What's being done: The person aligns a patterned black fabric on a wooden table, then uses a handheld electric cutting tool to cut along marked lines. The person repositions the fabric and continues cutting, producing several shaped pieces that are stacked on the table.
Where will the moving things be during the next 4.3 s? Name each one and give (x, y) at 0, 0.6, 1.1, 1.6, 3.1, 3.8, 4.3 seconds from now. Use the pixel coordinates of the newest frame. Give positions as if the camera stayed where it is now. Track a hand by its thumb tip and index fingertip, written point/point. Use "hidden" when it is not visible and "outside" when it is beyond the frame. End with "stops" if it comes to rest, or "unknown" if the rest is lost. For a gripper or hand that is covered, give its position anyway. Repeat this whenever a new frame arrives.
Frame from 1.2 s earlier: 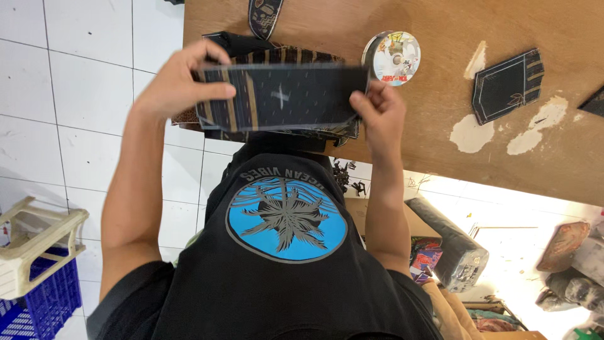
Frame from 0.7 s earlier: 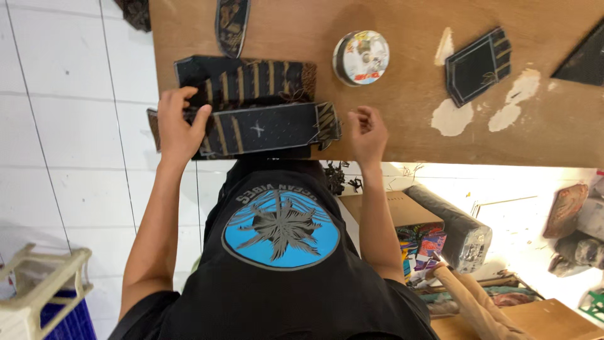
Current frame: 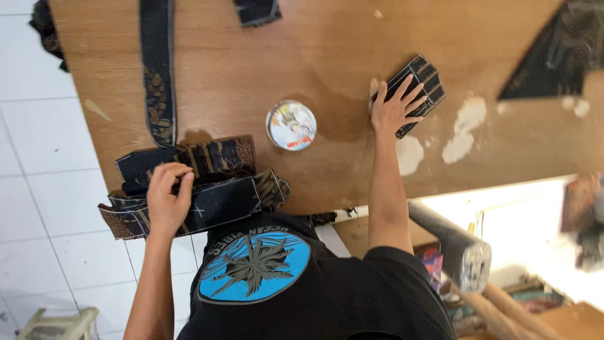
pocket-shaped black fabric piece: (410, 94) (319, 63) (322, 74) stops
left hand: (190, 174)/(188, 170) (248, 143)/(246, 139) (294, 213)/(295, 211) (353, 250)/(343, 243) (563, 196)/(562, 191) (571, 173)/(564, 170) (553, 188)/(546, 183)
right hand: (382, 77)/(415, 69) (315, 88)/(327, 58) (367, 224)/(375, 219) (324, 259)/(322, 254) (578, 213)/(569, 217) outside outside

